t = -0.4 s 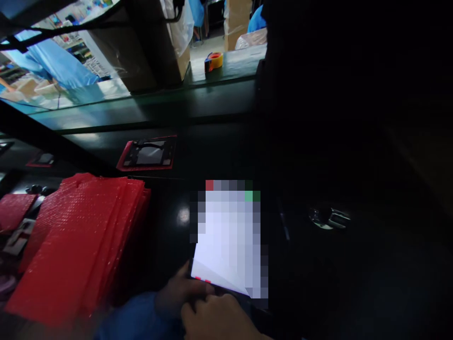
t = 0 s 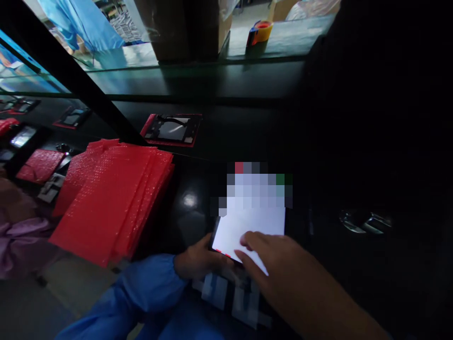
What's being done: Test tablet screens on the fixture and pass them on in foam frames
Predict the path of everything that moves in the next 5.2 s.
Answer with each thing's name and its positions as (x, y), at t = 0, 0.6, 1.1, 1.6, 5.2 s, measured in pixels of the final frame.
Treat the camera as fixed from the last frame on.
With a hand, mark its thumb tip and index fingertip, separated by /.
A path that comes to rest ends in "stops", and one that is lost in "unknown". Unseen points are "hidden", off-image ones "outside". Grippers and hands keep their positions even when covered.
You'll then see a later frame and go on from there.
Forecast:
tablet screen panel: (251, 221) (254, 219) (241, 209) (237, 211) (231, 218)
left hand: (232, 265)/(231, 242) (230, 271)/(230, 238) (224, 266)/(228, 236) (223, 257)/(226, 237) (211, 199)/(222, 215)
right hand: (240, 250)/(238, 253) (268, 210)/(282, 186) (241, 234)/(226, 226) (242, 293)/(235, 281) (259, 210)/(256, 219)

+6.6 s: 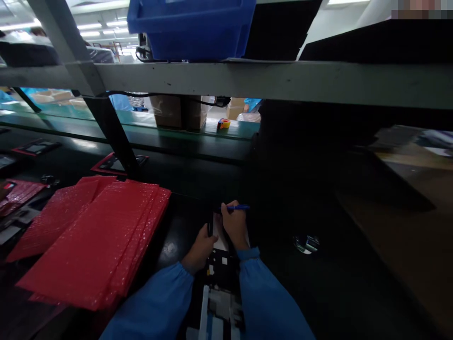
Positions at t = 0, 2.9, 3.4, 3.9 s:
tablet screen panel: (223, 247) hidden (235, 257) (226, 180)
red bubble-wrap pad: (92, 241) (229, 282) (243, 258) (225, 186)
left hand: (218, 237)/(217, 226) (236, 213)/(235, 216) (223, 214)/(223, 210) (184, 205)/(184, 200)

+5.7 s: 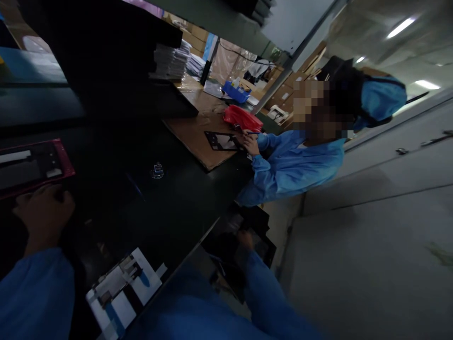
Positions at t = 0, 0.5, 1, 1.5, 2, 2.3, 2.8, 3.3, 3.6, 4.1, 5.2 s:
tablet screen panel: hidden (250, 229) (205, 241) hidden (1, 257) (46, 249) outside stops
brown test ribbon cable: (96, 242) (96, 242) (96, 242) (95, 245) (95, 248) (106, 246) (107, 230) (102, 240) (103, 239) stops
left hand: (69, 190)/(61, 186) (47, 198)/(43, 206) (169, 219)/(162, 191) outside (26, 242)/(7, 232) (64, 234)/(45, 223) (99, 232)/(101, 239) (95, 243)/(93, 239) (97, 233)/(98, 233) (93, 218)/(95, 224) (95, 219)/(96, 227)

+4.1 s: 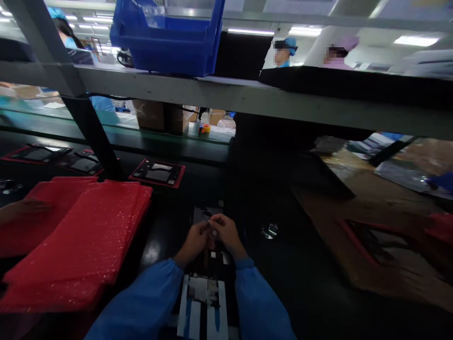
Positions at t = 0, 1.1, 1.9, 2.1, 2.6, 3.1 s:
tablet screen panel: (209, 231) (209, 231) (209, 231) (209, 231) (208, 239) (214, 246)
left hand: (214, 227)/(212, 232) (214, 228)/(212, 234) (213, 225)/(212, 236) (214, 228)/(212, 237) (198, 219)/(195, 210) (212, 241)/(208, 223)
right hand: (208, 220)/(211, 221) (208, 221)/(211, 222) (206, 224)/(211, 225) (210, 220)/(214, 222) (229, 223)/(230, 224) (223, 221)/(225, 225)

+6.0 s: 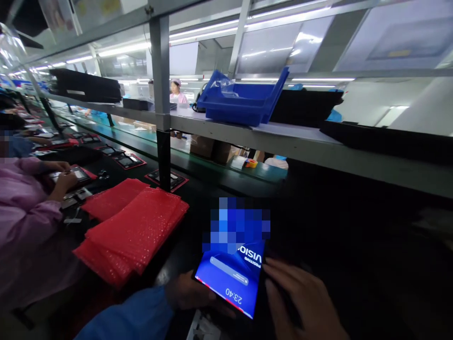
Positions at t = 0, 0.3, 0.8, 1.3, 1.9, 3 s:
tablet screen panel: (234, 260) (236, 259) (236, 260) (237, 259) (246, 277) (247, 285)
left hand: (216, 301)/(231, 277) (215, 304)/(231, 283) (218, 305)/(233, 296) (220, 306)/(235, 293) (215, 319)/(231, 314) (213, 324)/(225, 311)
right hand: (267, 281)/(259, 264) (253, 263)/(249, 253) (246, 269)/(244, 256) (236, 264)/(228, 249) (297, 254)/(289, 258) (320, 260)/(311, 258)

